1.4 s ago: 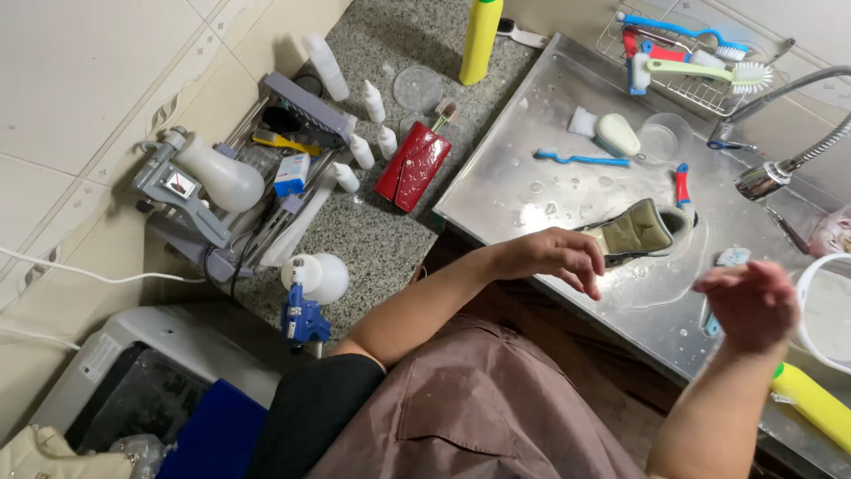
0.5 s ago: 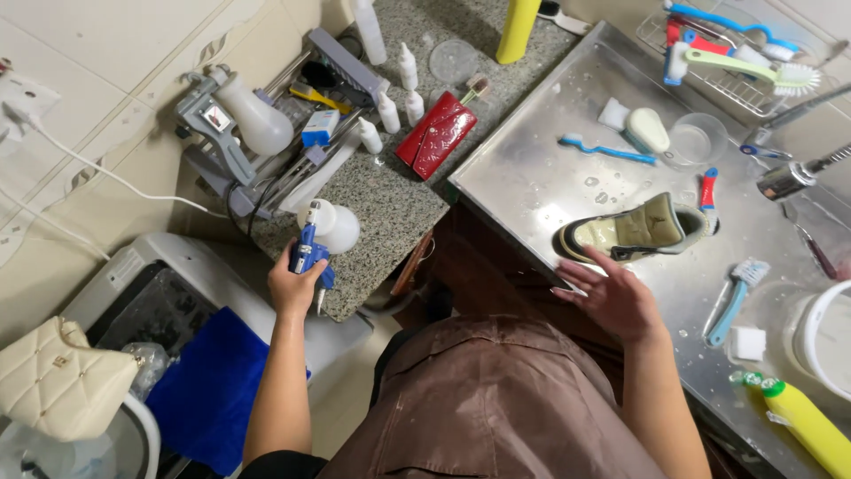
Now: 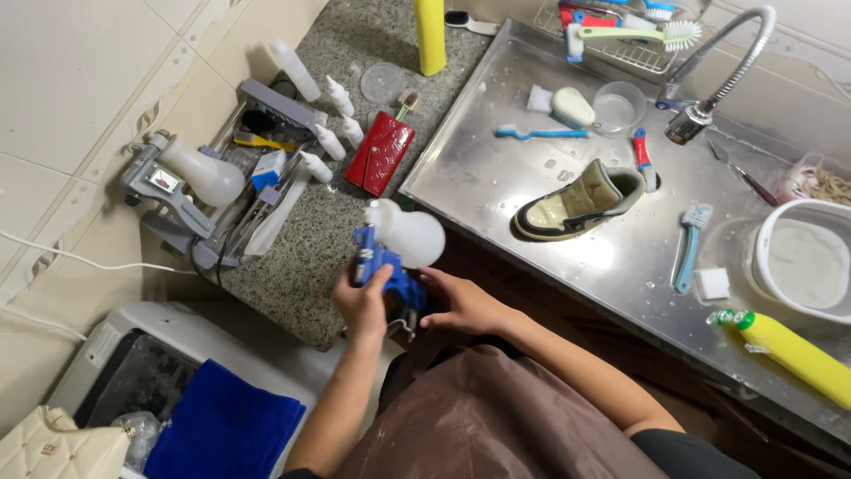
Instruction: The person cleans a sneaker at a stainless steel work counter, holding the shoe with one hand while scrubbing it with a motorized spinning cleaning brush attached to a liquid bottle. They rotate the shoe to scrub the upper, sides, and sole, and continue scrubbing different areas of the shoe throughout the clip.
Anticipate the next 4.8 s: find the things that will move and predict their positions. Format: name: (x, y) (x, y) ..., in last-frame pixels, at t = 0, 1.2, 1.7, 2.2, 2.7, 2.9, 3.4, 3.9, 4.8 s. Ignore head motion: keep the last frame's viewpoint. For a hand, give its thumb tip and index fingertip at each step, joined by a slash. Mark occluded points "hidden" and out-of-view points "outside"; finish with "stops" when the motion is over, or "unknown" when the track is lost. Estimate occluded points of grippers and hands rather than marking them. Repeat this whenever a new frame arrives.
cream and black sneaker: (580, 204) (566, 196) (568, 202) (554, 190) (540, 193) stops
blue cleaning gun with white bottle: (390, 259) (627, 330) (594, 334) (601, 332) (557, 266) (550, 253) (547, 253) stops
left hand: (386, 269)/(371, 255) (518, 211)/(517, 178) (551, 204)/(555, 164) (552, 181)/(542, 179) (537, 171)/(542, 177) (539, 173)/(542, 179) stops
right hand: (429, 322)/(424, 267) (594, 366)/(598, 338) (557, 370)/(575, 342) (552, 367)/(573, 340) (535, 307)/(542, 300) (532, 294)/(539, 288) (533, 293)/(539, 286) (531, 292)/(538, 288) (533, 299)/(545, 286)

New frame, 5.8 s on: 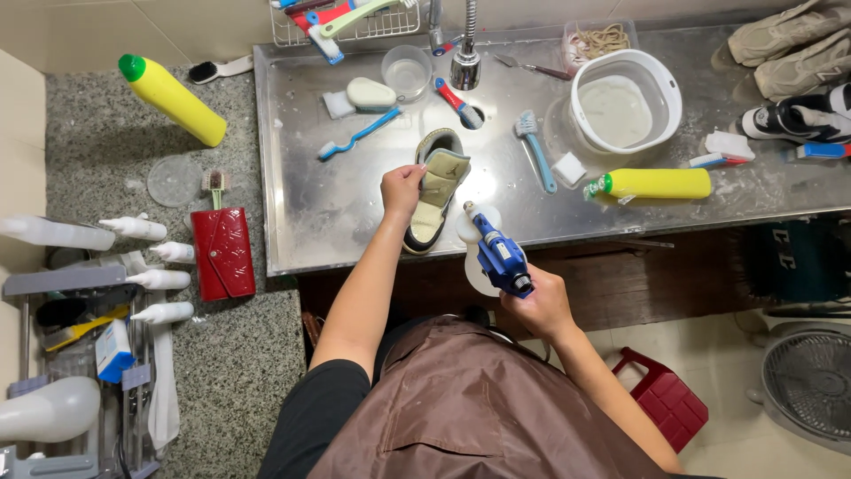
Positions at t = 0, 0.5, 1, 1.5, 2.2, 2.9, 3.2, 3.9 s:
blue cleaning gun with white bottle: (497, 257) (488, 270) (487, 269) (501, 259) (502, 253) (505, 247) (515, 249) (575, 264)
left hand: (425, 167)/(426, 168) (423, 164)/(426, 168) (422, 165)/(424, 168) (424, 168)/(425, 170) (441, 176)/(438, 170) (450, 176)/(445, 170) (449, 175)/(444, 169) (420, 161)/(417, 159)
right hand: (504, 289)/(505, 275) (500, 300)/(500, 288) (502, 303)/(504, 294) (506, 291)/(508, 276) (507, 289)/(512, 275) (508, 282)/(507, 272) (515, 286)/(516, 277) (558, 303)/(556, 280)

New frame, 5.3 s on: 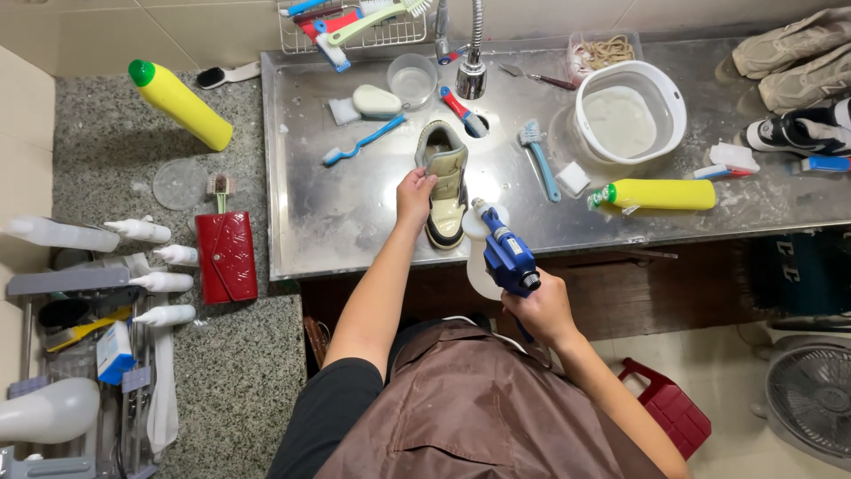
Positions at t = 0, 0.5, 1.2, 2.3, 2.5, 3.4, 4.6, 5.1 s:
cream and black sneaker: (444, 184) (445, 185) (445, 188) (444, 189) (446, 189) (461, 180) (455, 184) (456, 185)
blue cleaning gun with white bottle: (504, 257) (501, 261) (500, 262) (502, 260) (512, 258) (537, 261) (517, 245) (515, 250)
left hand: (434, 178)/(432, 169) (437, 179)/(436, 171) (438, 182)/(438, 173) (436, 182)/(435, 173) (440, 181)/(435, 169) (453, 175)/(453, 155) (459, 180)/(460, 173) (460, 180)/(461, 172)
right hand: (506, 295)/(509, 289) (506, 297)/(508, 288) (505, 297)/(505, 283) (507, 294)/(508, 280) (513, 298)/(512, 287) (536, 301)/(536, 288) (520, 281)/(521, 275) (518, 284)/(521, 276)

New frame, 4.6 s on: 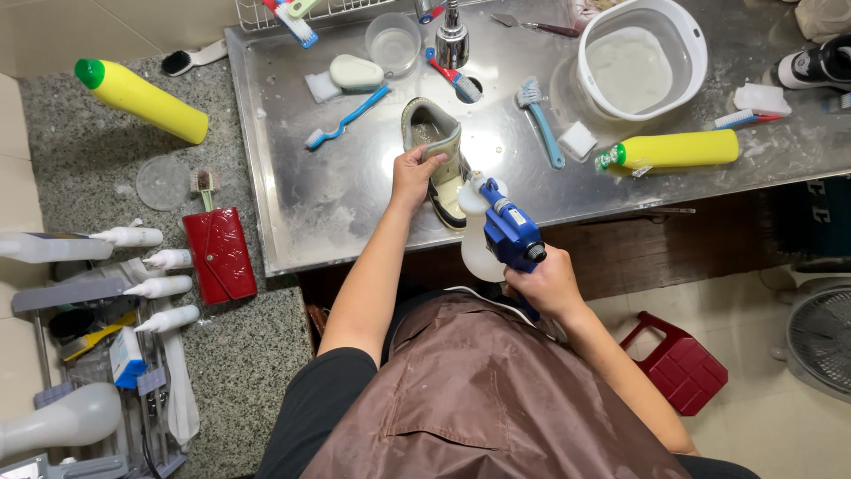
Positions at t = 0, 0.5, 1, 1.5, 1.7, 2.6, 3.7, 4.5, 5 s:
cream and black sneaker: (440, 161) (441, 163) (440, 164) (440, 165) (439, 165) (438, 164) (456, 157) (466, 170) (473, 166)
blue cleaning gun with white bottle: (504, 232) (501, 237) (497, 237) (492, 237) (488, 237) (498, 230) (535, 244) (531, 244) (516, 240)
left hand: (444, 157)/(445, 148) (444, 157)/(446, 148) (445, 159)/(447, 149) (445, 161)/(447, 150) (445, 162)/(447, 150) (445, 165)/(445, 155) (417, 137)/(428, 134) (439, 151)/(438, 158) (443, 149)/(454, 153)
right hand: (508, 270)/(510, 263) (506, 273)/(509, 264) (505, 274)/(506, 265) (500, 274)/(503, 261) (497, 275)/(497, 259) (504, 266)/(507, 257) (541, 282)/(542, 265) (545, 282)/(538, 263) (524, 278)/(521, 257)

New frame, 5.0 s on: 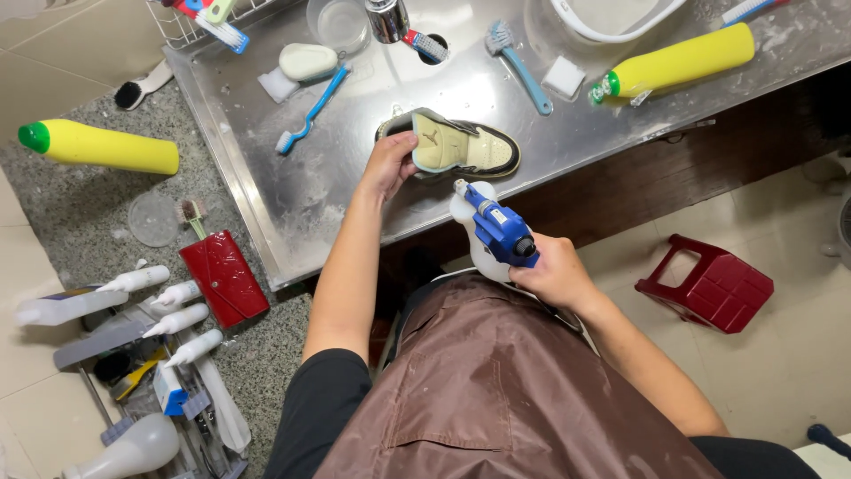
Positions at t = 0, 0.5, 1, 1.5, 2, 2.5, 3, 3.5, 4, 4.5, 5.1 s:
blue cleaning gun with white bottle: (499, 232) (502, 234) (505, 238) (503, 238) (503, 238) (508, 243) (507, 242) (502, 244) (502, 244) (502, 244) (589, 242)
right hand: (512, 271)/(507, 248) (517, 273)/(515, 254) (520, 277)/(516, 256) (520, 280)/(515, 260) (519, 278)/(516, 260) (526, 284)/(519, 262) (527, 284)/(519, 261) (523, 285)/(514, 262) (522, 283)/(514, 261) (523, 283)/(515, 260) (591, 286)/(585, 270)

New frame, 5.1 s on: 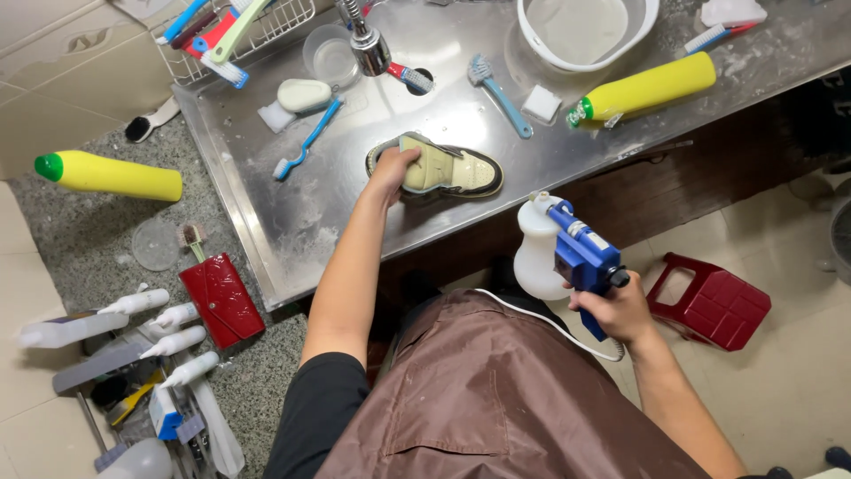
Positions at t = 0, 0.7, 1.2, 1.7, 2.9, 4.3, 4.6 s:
blue cleaning gun with white bottle: (576, 253) (505, 250) (498, 250) (505, 251) (507, 257) (496, 257) (494, 255)
left hand: (419, 152)/(425, 156) (394, 187)/(409, 173) (397, 186)/(411, 173) (399, 187)/(411, 175) (404, 190)/(416, 178) (405, 192)/(415, 177) (410, 197)/(418, 179)
right hand: (581, 296)/(574, 280) (516, 288)/(516, 274) (510, 288)/(511, 271) (516, 289)/(517, 272) (521, 295)/(519, 278) (513, 294)/(507, 273) (511, 292)/(507, 273)

